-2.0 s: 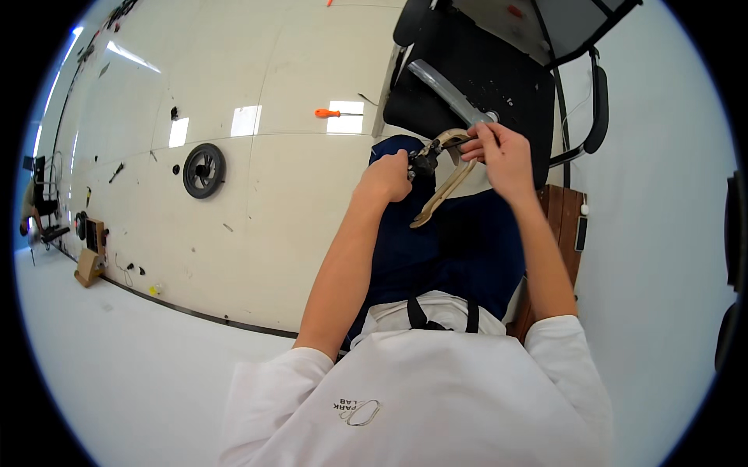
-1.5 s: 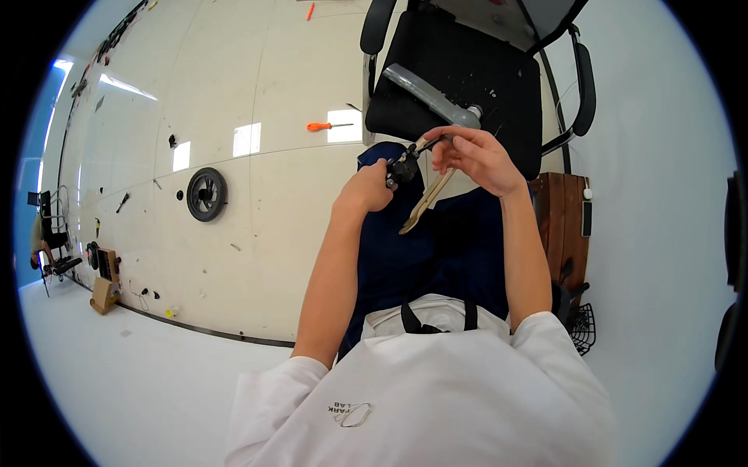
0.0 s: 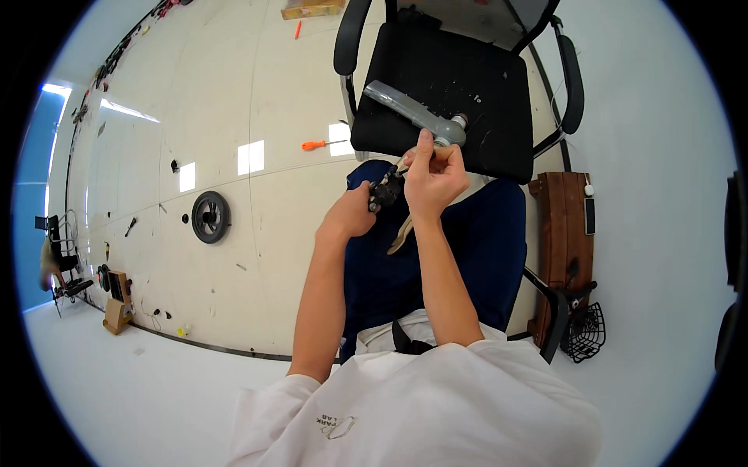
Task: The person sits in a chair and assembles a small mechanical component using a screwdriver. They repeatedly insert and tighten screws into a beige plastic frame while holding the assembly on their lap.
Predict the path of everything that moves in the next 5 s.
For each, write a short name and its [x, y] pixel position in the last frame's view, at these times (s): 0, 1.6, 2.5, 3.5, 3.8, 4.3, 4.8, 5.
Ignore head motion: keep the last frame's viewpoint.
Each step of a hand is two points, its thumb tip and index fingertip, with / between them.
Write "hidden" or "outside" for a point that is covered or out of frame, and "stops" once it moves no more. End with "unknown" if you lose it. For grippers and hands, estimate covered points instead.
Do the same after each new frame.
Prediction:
beige scooter fork with grey tube and black brake caliper: [414, 163] [422, 162] [419, 169] [423, 159] [431, 159] [428, 163] [424, 161] [416, 165]
long dark hex key: [401, 167] [406, 177] [408, 180] [406, 171] [436, 176] [419, 188] [424, 201] [430, 218]
left hand: [375, 208]/[366, 190] [375, 219]/[373, 201] [382, 229]/[377, 209] [390, 202]/[383, 192] [404, 199]/[384, 186] [392, 200]/[375, 184] [407, 198]/[382, 177] [404, 198]/[390, 179]
right hand: [420, 135]/[424, 158] [423, 173]/[414, 171] [425, 171]/[418, 171] [414, 171]/[418, 171] [444, 186]/[440, 183] [422, 209]/[420, 199] [438, 212]/[421, 194] [417, 210]/[415, 200]

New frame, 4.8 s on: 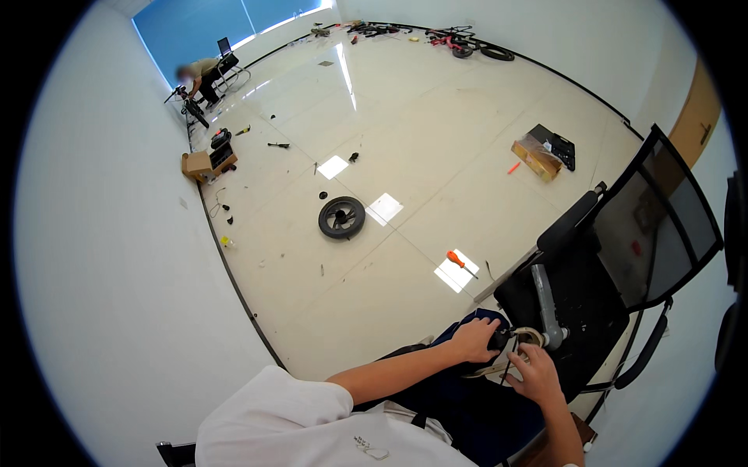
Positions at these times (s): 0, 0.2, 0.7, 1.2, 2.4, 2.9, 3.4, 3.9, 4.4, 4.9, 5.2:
long dark hex key: [510, 362] [502, 375] [482, 405] [462, 431] [497, 385] [527, 378] [490, 385] [495, 375] [513, 363] hidden hidden
left hand: [495, 352]/[494, 326] [493, 350]/[497, 332] [494, 355]/[497, 334] [497, 355]/[498, 333] [485, 357]/[490, 332] [489, 350]/[487, 343] [486, 358]/[485, 351] [487, 366]/[488, 350] [490, 359]/[492, 349] [489, 344]/[494, 335] [488, 345]/[495, 336]
right hand: [509, 376]/[514, 357] [500, 364]/[507, 357] [515, 374]/[515, 377] [467, 431]/[470, 420] [493, 386]/[490, 386] [526, 379]/[512, 389] [480, 376]/[467, 383] [491, 375]/[476, 377] [511, 370]/[513, 374] [505, 350]/[507, 352] [504, 352]/[507, 354]

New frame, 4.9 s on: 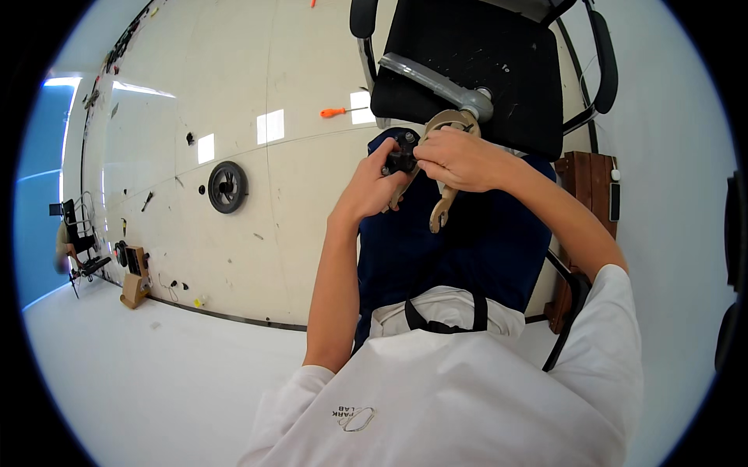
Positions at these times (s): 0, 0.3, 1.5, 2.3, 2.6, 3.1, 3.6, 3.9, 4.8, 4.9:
long dark hex key: hidden hidden hidden [511, 150] [518, 118] [519, 103] [520, 84] stops
black hex key: hidden hidden hidden hidden hidden hidden [499, 139] [442, 130] [422, 151] [422, 152]
left hand: [405, 176]/[403, 160] [405, 177]/[405, 160] [408, 173]/[403, 158] [407, 170]/[401, 156] [403, 161]/[398, 152] [402, 169]/[394, 157] [406, 164]/[401, 154] stops
right hand: [425, 168]/[432, 167] [427, 172]/[434, 169] [439, 167]/[437, 162] [515, 145]/[511, 159] [514, 120]/[517, 120] [497, 93]/[511, 97] [521, 113]/[522, 103] [448, 114]/[450, 103] [427, 157]/[424, 149] [428, 158]/[425, 151]

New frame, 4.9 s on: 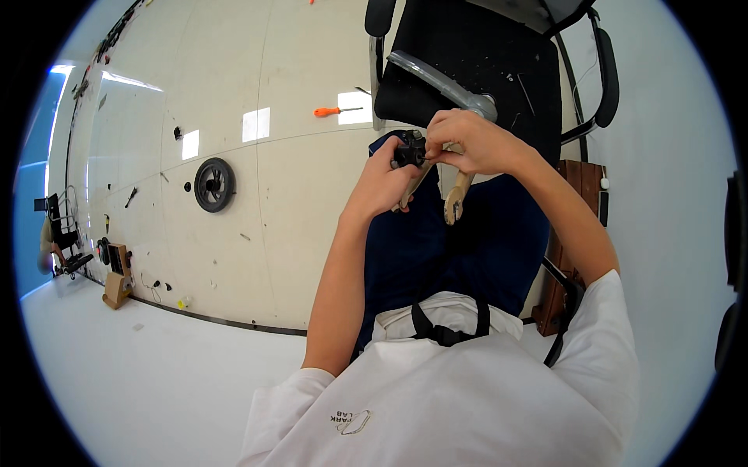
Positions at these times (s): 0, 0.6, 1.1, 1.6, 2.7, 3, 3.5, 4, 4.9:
beige scooter fork with grey tube and black brake caliper: [457, 134] [464, 130] [463, 132] [459, 131] [457, 119] [453, 117] [453, 120] [455, 118] [461, 135]
long dark hex key: [526, 95] [524, 84] [520, 92] [479, 113] hidden hidden hidden hidden hidden
black hex key: [431, 155] [515, 121] [515, 121] hidden hidden hidden hidden hidden hidden
left hand: [418, 171]/[415, 156] [415, 173]/[408, 158] [412, 177]/[405, 163] [414, 171]/[407, 156] [416, 174]/[410, 164] [419, 173]/[413, 166] [417, 174]/[412, 165] [418, 174]/[412, 166] [434, 140]/[406, 143]
right hand: [439, 162]/[438, 154] [527, 85]/[528, 89] [520, 102]/[528, 104] [501, 137]/[490, 113] [431, 154]/[440, 160] [433, 155]/[443, 157] [426, 157]/[442, 161] [436, 159]/[443, 159] [435, 151]/[435, 134]

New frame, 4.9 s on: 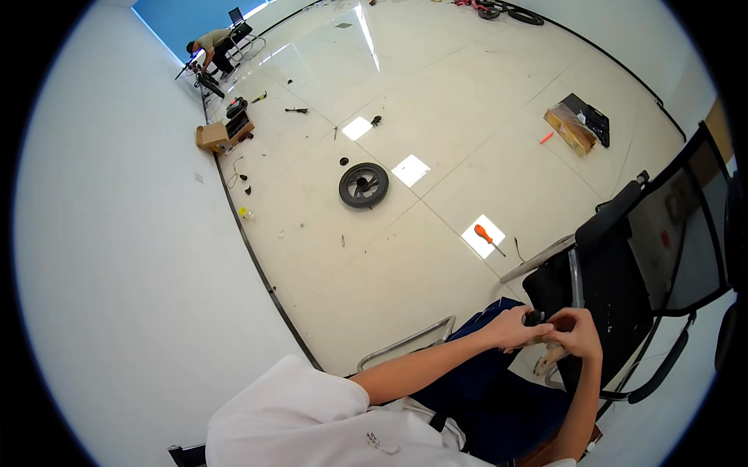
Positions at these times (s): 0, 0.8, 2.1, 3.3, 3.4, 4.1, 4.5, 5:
left hand: [549, 329]/[526, 313] [543, 312]/[531, 312] [526, 326]/[521, 308] stops
right hand: [543, 335]/[550, 325] [523, 346]/[552, 329] [526, 334]/[540, 333] [534, 351]/[535, 351] [534, 352]/[533, 353] [536, 353]/[547, 346] [533, 353]/[537, 349] [538, 354]/[573, 322]

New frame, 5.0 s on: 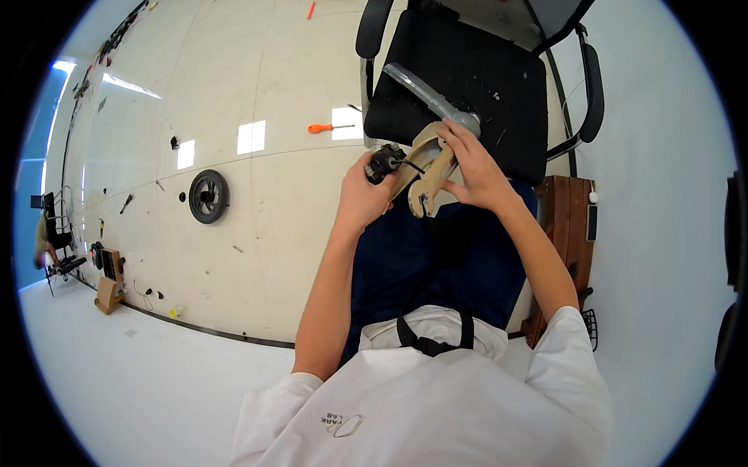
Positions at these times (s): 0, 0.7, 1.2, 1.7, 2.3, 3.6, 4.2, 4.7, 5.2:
long dark hex key: [416, 167] [418, 171] [427, 190] [434, 208] [430, 113] [409, 125] [410, 123] [356, 188] [389, 192]
left hand: [398, 173]/[390, 167] [399, 174]/[391, 169] [399, 170]/[392, 166] [399, 171]/[390, 168] [399, 171]/[389, 164] [412, 160]/[391, 168] [414, 161]/[393, 171] [403, 171]/[395, 168] [386, 149]/[393, 163]
right hand: [440, 185]/[442, 130] [465, 158]/[462, 128] [440, 158]/[429, 155] [430, 189]/[422, 190] [425, 110]/[422, 116] [404, 126]/[406, 121] [402, 119]/[399, 109] [380, 188]/[359, 178] [379, 237]/[375, 223]

